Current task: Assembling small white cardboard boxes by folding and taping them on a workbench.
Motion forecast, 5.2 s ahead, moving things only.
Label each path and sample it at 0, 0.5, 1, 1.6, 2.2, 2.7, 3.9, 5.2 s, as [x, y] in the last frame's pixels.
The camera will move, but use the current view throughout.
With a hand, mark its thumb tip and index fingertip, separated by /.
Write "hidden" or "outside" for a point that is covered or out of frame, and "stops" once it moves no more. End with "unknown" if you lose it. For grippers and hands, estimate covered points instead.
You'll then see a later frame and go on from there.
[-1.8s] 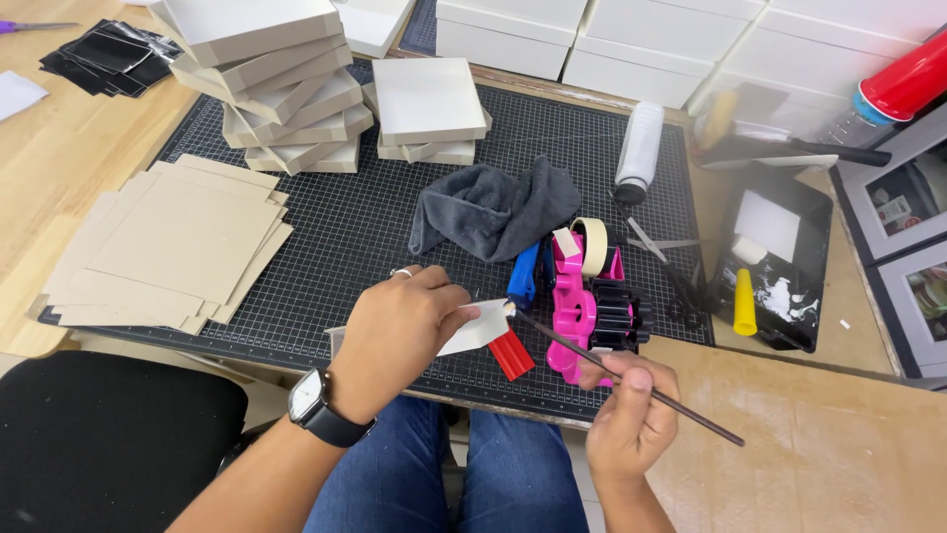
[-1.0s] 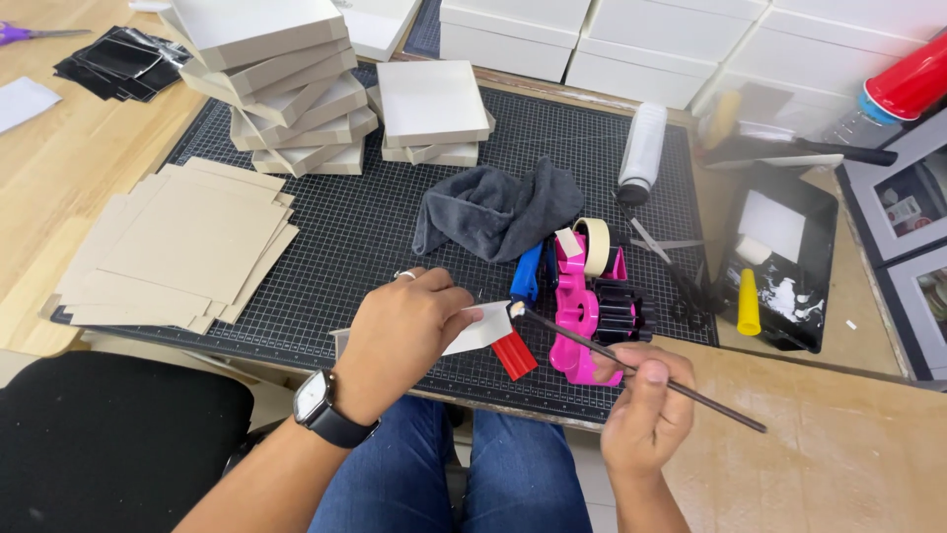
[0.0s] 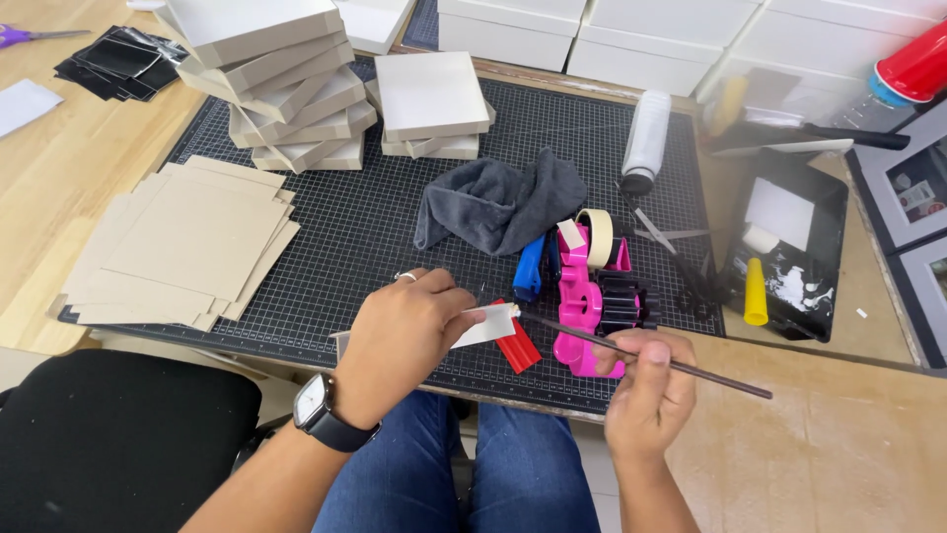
small cardboard box with corner flaps: [444, 329] [444, 329] [443, 330] [444, 331] [442, 331] [432, 338] [421, 303] [419, 302]
long brown glue brush: [642, 354] [649, 356] [646, 351] [653, 369] [656, 390] [689, 382] [547, 453] [530, 473]
left hand: [479, 315]/[463, 317] [479, 318]/[463, 319] [479, 320]/[461, 320] [479, 319]/[461, 319] [481, 319]/[461, 317] [463, 331]/[459, 302] [445, 256]/[438, 206] [442, 254]/[439, 208]
right hand: [659, 351]/[628, 345] [667, 352]/[638, 345] [665, 346]/[634, 342] [666, 362]/[637, 359] [667, 386]/[639, 378] [719, 383]/[686, 369] [538, 446]/[519, 429] [508, 471]/[489, 447]

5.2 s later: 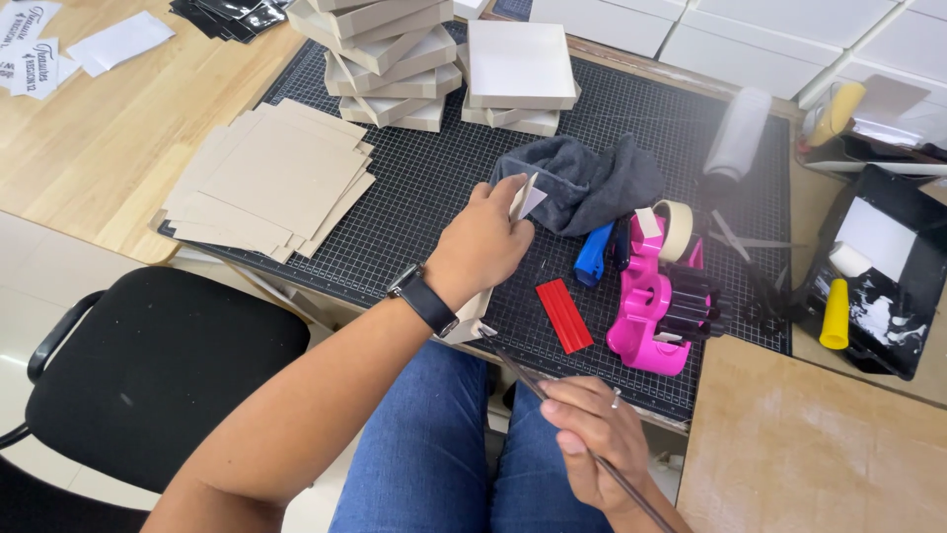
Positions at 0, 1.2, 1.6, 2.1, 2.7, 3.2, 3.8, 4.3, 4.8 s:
long brown glue brush: [589, 443] [605, 438] [612, 437] [591, 430] [601, 441] outside [869, 358] stops
left hand: [521, 222]/[522, 177] [521, 223]/[524, 177] [519, 224]/[524, 178] [523, 225]/[526, 179] [520, 225]/[525, 178] [510, 225]/[519, 178] [500, 227]/[520, 176] stops
right hand: [567, 436]/[550, 411] [597, 433]/[574, 414] [612, 435]/[591, 414] [583, 430]/[560, 407] [594, 442]/[573, 416] outside outside [464, 346]/[471, 308] [484, 338]/[500, 306]

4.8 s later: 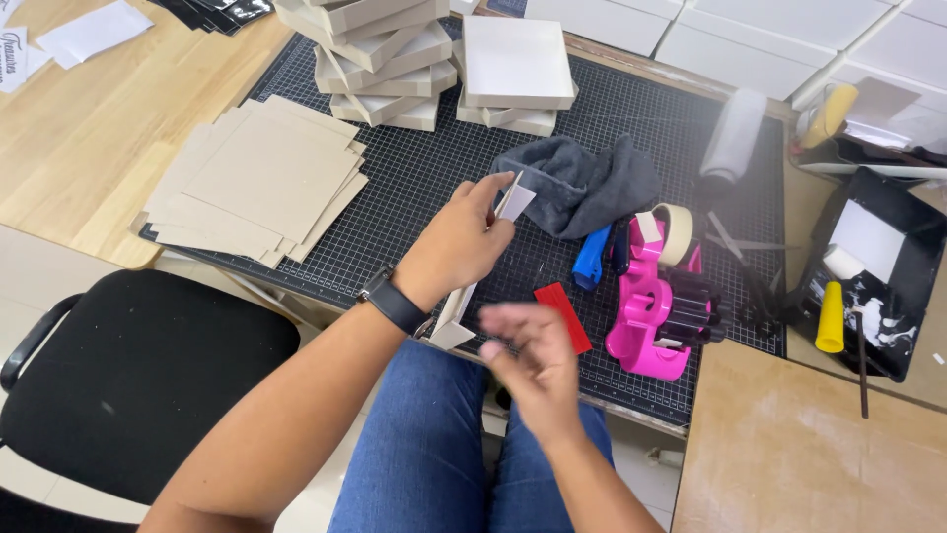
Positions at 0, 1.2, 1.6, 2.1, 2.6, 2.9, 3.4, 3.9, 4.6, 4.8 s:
small cardboard box with corner flaps: [476, 266] [456, 258] [452, 271] [474, 279] [490, 267] [494, 265] stops
left hand: [502, 226]/[513, 177] [457, 219]/[461, 207] [462, 249]/[480, 246] [514, 277]/[530, 274] [558, 306]/[568, 284] [560, 316]/[574, 287] [576, 287]/[570, 277] [579, 285]/[569, 276] [571, 307]/[586, 278] [569, 307]/[584, 277]
right hand: [487, 348]/[503, 316] [541, 215]/[555, 214] [567, 208]/[591, 162] [535, 315]/[549, 283] [539, 327]/[564, 293] [537, 325]/[564, 293] [543, 319]/[572, 290] stops

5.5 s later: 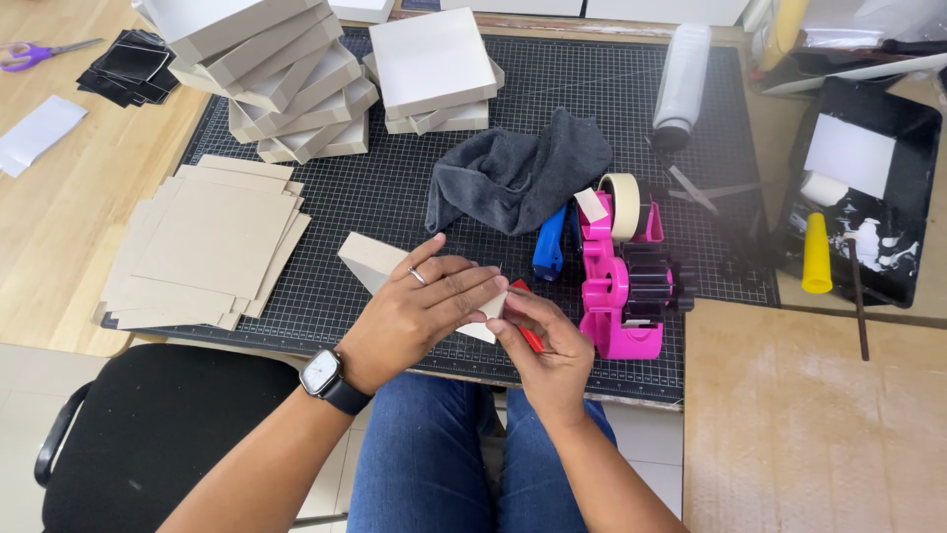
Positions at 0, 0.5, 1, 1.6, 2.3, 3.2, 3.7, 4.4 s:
small piece of masking tape: hidden hidden hidden [635, 314] [635, 314] [498, 310] stops
left hand: [492, 317]/[507, 284] [496, 327]/[499, 287] [500, 321]/[499, 285] [501, 321]/[498, 281] [499, 321]/[496, 282] [497, 328]/[487, 282] [495, 328]/[485, 287] [495, 329]/[494, 294]
right hand: [491, 325]/[510, 298] [489, 327]/[510, 299] [492, 324]/[511, 296] [699, 252]/[678, 249] [710, 241]/[715, 253] [512, 298]/[519, 236] [514, 295]/[523, 232] [503, 311]/[503, 254]

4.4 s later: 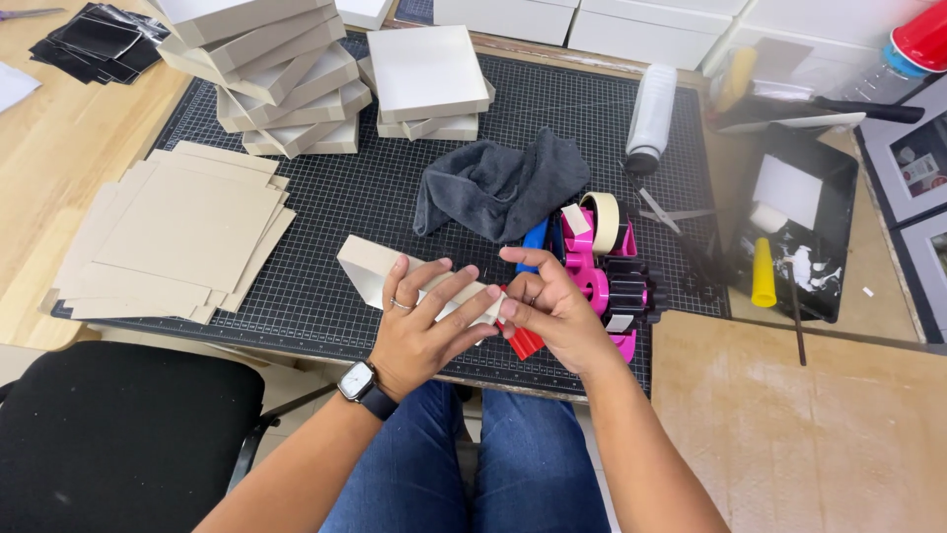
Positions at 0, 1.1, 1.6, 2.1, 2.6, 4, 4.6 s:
small cardboard box with corner flaps: [420, 283] [419, 283] [421, 284] [426, 292] [434, 296] [470, 258] [476, 258]
left hand: [494, 325]/[498, 290] [495, 324]/[497, 289] [496, 329]/[496, 285] [440, 287]/[477, 253] [439, 253]/[415, 186] [500, 325]/[513, 294] [501, 322]/[514, 294]
right hand: [502, 308]/[503, 254] [500, 305]/[492, 295] [504, 290]/[496, 289] [524, 327]/[518, 334] [414, 380]/[423, 334] [503, 326]/[496, 312] [636, 316]/[649, 314]

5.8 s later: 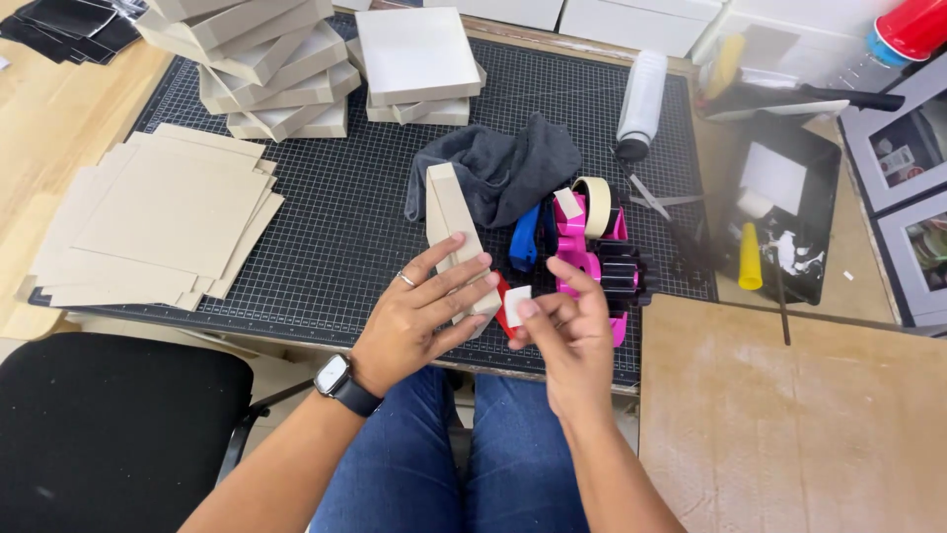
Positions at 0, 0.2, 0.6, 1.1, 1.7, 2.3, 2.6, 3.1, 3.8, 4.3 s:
small piece of masking tape: [518, 305] [497, 306] [491, 307] [491, 312] [489, 309] [489, 305] [490, 302] [491, 303] [489, 304] hidden
left hand: [490, 312]/[501, 282] [488, 313]/[494, 271] [488, 315]/[500, 277] [485, 318]/[498, 289] [482, 320]/[498, 291] [486, 321]/[500, 286] [486, 323]/[496, 277] [488, 345]/[496, 275] [489, 313]/[483, 274] [477, 328]/[493, 303]
right hand: [526, 307]/[553, 262] [506, 306]/[536, 264] [496, 302]/[532, 260] [491, 315]/[524, 267] [490, 316]/[485, 308] [478, 318]/[487, 312] [493, 312]/[489, 315] [484, 324]/[486, 315] [486, 325]/[490, 318] [488, 332]/[488, 316]

